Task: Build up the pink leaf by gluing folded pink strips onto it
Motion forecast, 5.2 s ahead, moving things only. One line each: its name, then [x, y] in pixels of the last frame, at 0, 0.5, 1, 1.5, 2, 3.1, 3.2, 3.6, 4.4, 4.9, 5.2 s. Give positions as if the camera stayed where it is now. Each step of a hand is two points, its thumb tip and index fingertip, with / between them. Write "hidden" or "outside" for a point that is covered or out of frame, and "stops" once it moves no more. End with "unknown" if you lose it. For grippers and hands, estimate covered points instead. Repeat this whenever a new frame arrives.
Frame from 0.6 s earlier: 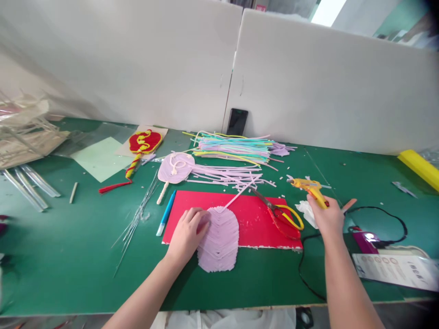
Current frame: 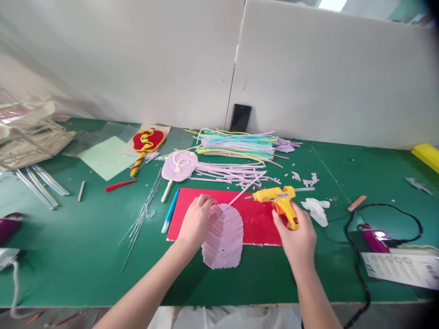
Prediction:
yellow hot glue gun: [281, 198] [279, 202] [279, 200] [247, 202] [245, 202] [245, 203] [245, 204] [246, 204] [249, 207] [252, 207] [255, 206]
left hand: [217, 211]/[218, 205] [218, 206]/[219, 206] [219, 214]/[222, 217] [217, 223]/[221, 215] stops
right hand: [276, 213]/[289, 202] [273, 217]/[286, 207] [274, 216]/[287, 205] [254, 218]/[258, 204] [254, 219]/[256, 204] [255, 218]/[256, 206] [255, 218]/[256, 207] [256, 218]/[256, 206] [259, 223]/[259, 211] [262, 223]/[263, 211] [264, 223]/[265, 210]

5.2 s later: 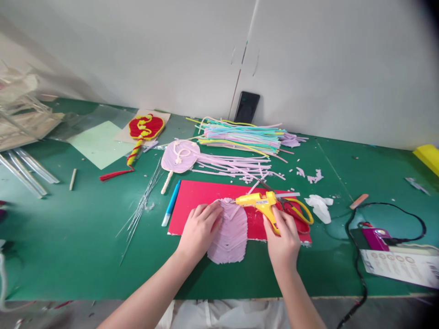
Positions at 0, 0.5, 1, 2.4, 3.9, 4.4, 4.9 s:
yellow hot glue gun: [262, 202] [263, 200] [283, 195] [309, 195] stops
long pink pipe cleaner strip: [252, 189] [252, 189] [252, 189] [254, 192] [272, 172] [255, 178] [255, 180]
left hand: [221, 218]/[224, 210] [220, 218]/[224, 210] [220, 218]/[224, 210] [217, 220]/[223, 220] [233, 208]/[232, 210] [223, 208]/[220, 203] [225, 208]/[224, 200]
right hand: [269, 218]/[272, 206] [270, 217]/[272, 204] [280, 211]/[292, 200] [248, 206]/[237, 204] [255, 190]/[261, 189] [245, 188]/[250, 186] [246, 190]/[254, 188]

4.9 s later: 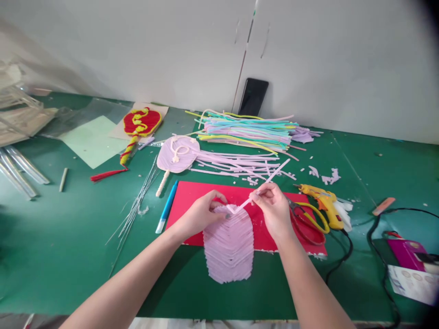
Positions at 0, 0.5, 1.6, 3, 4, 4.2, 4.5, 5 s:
right hand: [251, 194]/[260, 192] [246, 198]/[254, 196] [247, 197]/[256, 195] [246, 198]/[255, 197] [232, 212]/[235, 208] [233, 209]/[237, 205] stops

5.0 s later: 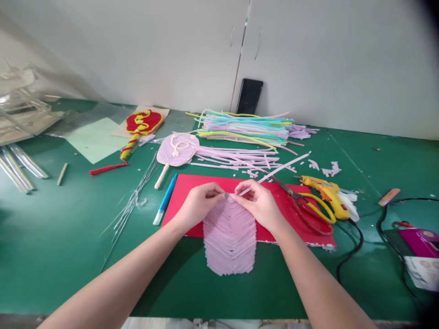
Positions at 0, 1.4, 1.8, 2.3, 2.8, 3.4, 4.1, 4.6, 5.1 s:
scissors with red and yellow handles: [302, 200] [302, 200] [302, 200] [302, 200] [298, 201] [299, 200] [292, 224] [278, 218] [275, 216]
long pink pipe cleaner strip: [270, 174] [270, 171] [269, 171] [270, 174] [267, 169] [269, 172] [274, 175] [277, 177] [280, 178]
left hand: [226, 195]/[225, 198] [229, 201]/[227, 197] [230, 201]/[228, 198] [229, 195]/[226, 196] [228, 196]/[226, 198] [228, 196]/[226, 198] [230, 199]/[228, 200] [233, 203]/[230, 204] [233, 205]/[232, 204]
right hand: [233, 196]/[237, 192] [238, 194]/[237, 188] [237, 195]/[235, 188] [235, 197]/[235, 188] [305, 196]/[299, 193] [305, 210]/[313, 207] [282, 236]/[295, 236] [267, 227]/[285, 230] [265, 227]/[281, 228]

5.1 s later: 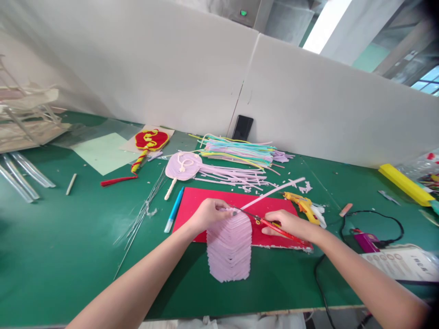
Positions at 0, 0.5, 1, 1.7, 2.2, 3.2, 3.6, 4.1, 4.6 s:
long pink pipe cleaner strip: [270, 192] [269, 189] [273, 192] [268, 192] [270, 193] [267, 192] [266, 192] [264, 191] [256, 190]

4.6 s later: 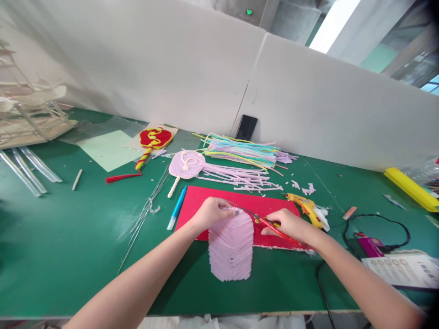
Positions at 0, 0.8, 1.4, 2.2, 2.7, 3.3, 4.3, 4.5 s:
scissors with red and yellow handles: [265, 222] [282, 212] [286, 215] [286, 215] [286, 215] [308, 227] [299, 221] [299, 221]
long pink pipe cleaner strip: [259, 189] [259, 189] [259, 189] [259, 189] [259, 189] [259, 189] [246, 196] [241, 201]
left hand: [238, 211]/[233, 214] [236, 210]/[234, 211] [237, 211]/[233, 213] [219, 197]/[222, 187] [217, 200]/[221, 191] [215, 203]/[220, 193] [217, 200]/[221, 192] [225, 202]/[229, 197]
right hand: [260, 233]/[272, 233] [288, 221]/[290, 217] [241, 211]/[238, 212] [255, 199]/[248, 198] [253, 202]/[246, 199] [273, 206]/[272, 202] [258, 200]/[250, 196] [255, 206]/[248, 205]

